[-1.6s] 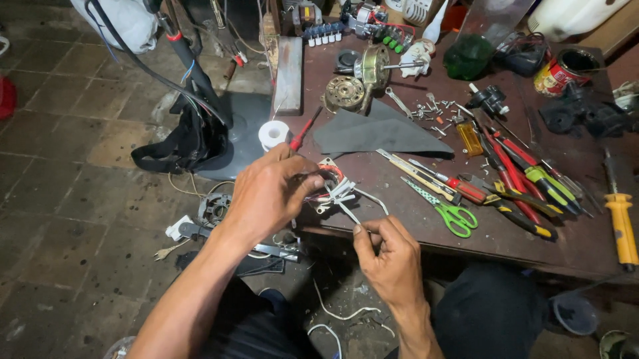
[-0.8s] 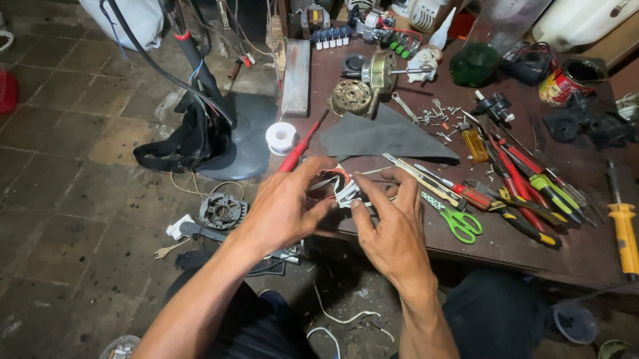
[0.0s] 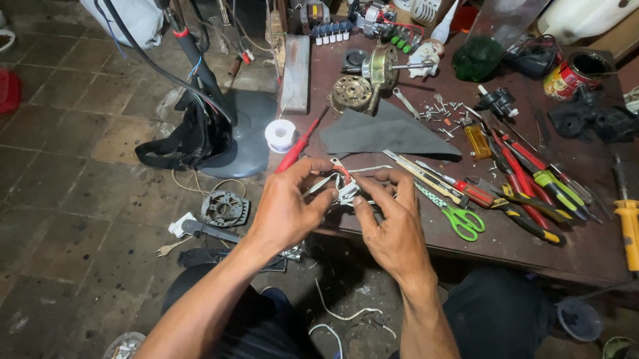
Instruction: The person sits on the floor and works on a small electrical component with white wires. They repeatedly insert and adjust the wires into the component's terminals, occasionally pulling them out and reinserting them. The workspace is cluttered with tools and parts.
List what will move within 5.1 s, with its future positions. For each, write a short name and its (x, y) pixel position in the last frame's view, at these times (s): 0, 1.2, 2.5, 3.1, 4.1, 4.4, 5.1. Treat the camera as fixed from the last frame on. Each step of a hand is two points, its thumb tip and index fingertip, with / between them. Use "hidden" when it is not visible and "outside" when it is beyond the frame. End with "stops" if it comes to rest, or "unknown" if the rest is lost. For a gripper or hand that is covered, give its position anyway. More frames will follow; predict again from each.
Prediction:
white binding cord: (367, 170) (362, 170) (359, 216) (343, 201) stops
left hand: (336, 194)/(337, 168) (334, 195)/(347, 180) (340, 197)/(344, 192) (335, 189)/(337, 193) (330, 180)/(342, 173) (327, 187)/(340, 173) (326, 183)/(330, 177)
right hand: (358, 198)/(353, 177) (356, 195)/(351, 175) (363, 240)/(380, 230) (345, 215)/(343, 208) (342, 214)/(349, 179) (343, 213)/(349, 180) (343, 221)/(350, 179)

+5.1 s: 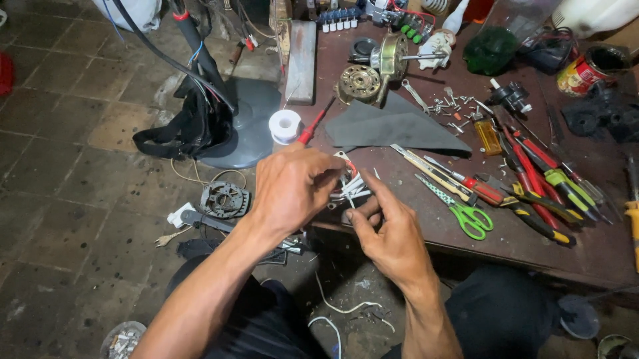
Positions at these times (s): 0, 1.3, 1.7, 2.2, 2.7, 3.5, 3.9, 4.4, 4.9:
white binding cord: (350, 201) (350, 197) (350, 197) (350, 199) (351, 199) (353, 203) (368, 218) (370, 218) (375, 217)
left hand: (335, 177)/(340, 172) (344, 162)/(329, 161) (341, 158)/(321, 167) (339, 154)/(319, 167) (338, 153)/(315, 167) (357, 209)/(357, 180) (351, 198)/(351, 200) (354, 193)/(348, 204) (358, 195)/(358, 194)
right hand: (352, 217)/(361, 174) (360, 218)/(360, 213) (362, 220)/(359, 217) (363, 224)/(360, 220) (363, 227)/(360, 229) (363, 228)/(360, 225) (380, 199)/(378, 187) (364, 188)/(368, 182) (364, 187)/(366, 180)

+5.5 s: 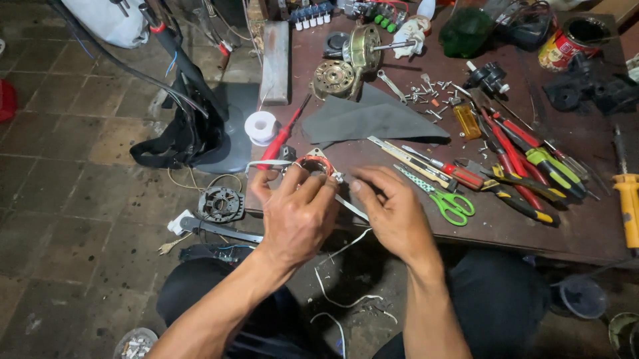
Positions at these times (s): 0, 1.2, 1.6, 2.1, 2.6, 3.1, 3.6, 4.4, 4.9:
small motor stator with copper windings: (316, 170) (315, 169) (317, 167) (298, 164) (291, 160) (295, 162) (315, 167) (312, 177) (320, 183)
white binding cord: (349, 206) (354, 213) (345, 211) (317, 202) (302, 202) (302, 198) (329, 209) (324, 215) (328, 216)
left hand: (331, 187)/(332, 183) (325, 189)/(330, 181) (324, 192)/(332, 180) (298, 177)/(293, 163) (294, 175)/(283, 162) (300, 178)/(290, 166) (315, 190)/(321, 176) (281, 198)/(310, 162) (299, 169)/(308, 176)
right hand: (354, 184)/(348, 172) (382, 199)/(380, 191) (358, 197)/(354, 188) (354, 184)/(343, 177) (330, 187)/(334, 179) (320, 185)/(326, 176) (341, 202)/(335, 189) (328, 202)/(337, 200) (336, 208)/(344, 197)

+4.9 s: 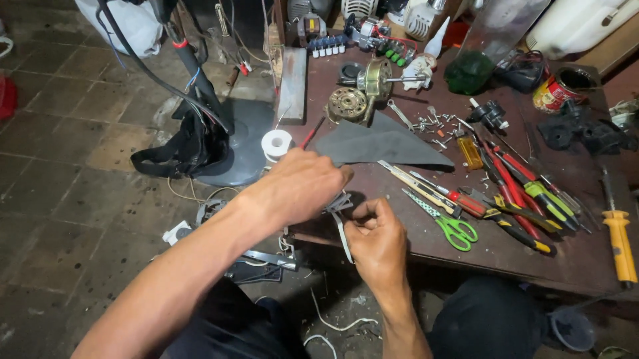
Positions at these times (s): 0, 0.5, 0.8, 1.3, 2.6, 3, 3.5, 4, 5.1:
small motor stator with copper windings: (334, 201) (336, 200) (336, 199) (332, 197) (332, 194) (330, 193) (327, 193) stops
white binding cord: (341, 233) (342, 232) (340, 231) (341, 231) (343, 228) (342, 228) (346, 229) (339, 222) (349, 222)
left hand: (318, 187)/(324, 194) (320, 186)/(339, 176) (313, 185)/(334, 173) (305, 190)/(327, 178) (315, 217)/(319, 205) (317, 215)/(317, 210) (301, 190)/(320, 190) (301, 170)/(307, 147) (328, 212)/(335, 209)
right hand: (349, 227)/(356, 216) (349, 226)/(358, 213) (344, 224)/(355, 193) (346, 212)/(345, 194) (346, 213)/(362, 187) (346, 210)/(359, 194) (346, 248)/(357, 224) (363, 231)/(359, 221) (356, 235)/(370, 227)

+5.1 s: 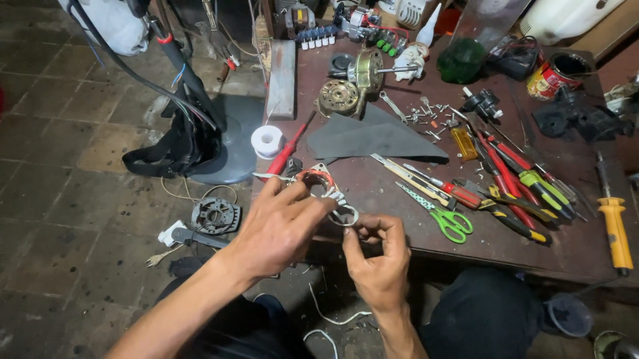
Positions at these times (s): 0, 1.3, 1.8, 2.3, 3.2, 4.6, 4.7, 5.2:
small motor stator with copper windings: (318, 187) (322, 195) (323, 191) (322, 192) (323, 192) (325, 191) (325, 191) (329, 195)
white binding cord: (342, 219) (338, 221) (336, 220) (333, 212) stops
left hand: (320, 210)/(327, 206) (304, 199)/(324, 188) (314, 198)/(324, 199) (299, 195)/(324, 171) (285, 189)/(308, 174) (290, 191)/(321, 170) (288, 188)/(316, 170) (308, 189)/(322, 183)
right hand: (350, 232)/(364, 224) (352, 228)/(348, 217) (343, 226)/(341, 221) (337, 220)/(335, 211) (338, 222)/(340, 212) (335, 221)/(341, 208) (334, 221)/(340, 209) (339, 223)/(341, 212)

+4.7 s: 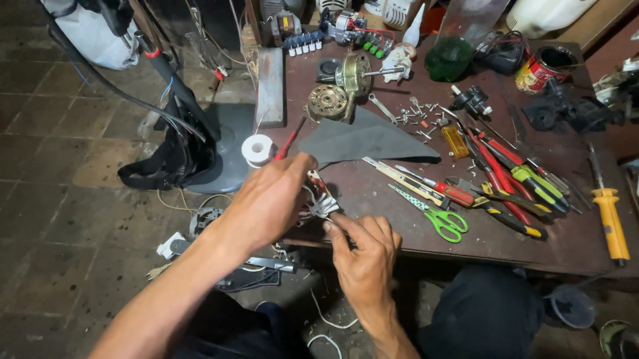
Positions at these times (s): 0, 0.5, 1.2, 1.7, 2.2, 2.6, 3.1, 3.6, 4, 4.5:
white binding cord: (323, 212) (323, 214) (316, 207) (309, 206) (311, 203) (310, 204) (312, 200) (318, 205) (318, 205) (322, 212)
left hand: (279, 197)/(306, 178) (300, 197)/(314, 190) (291, 204)/(308, 197) (300, 206)/(315, 202) (306, 206)/(311, 201) (296, 210)/(311, 201) (306, 209)/(311, 199) (304, 217)/(313, 205) (296, 219)/(299, 223) (305, 224)/(302, 222)

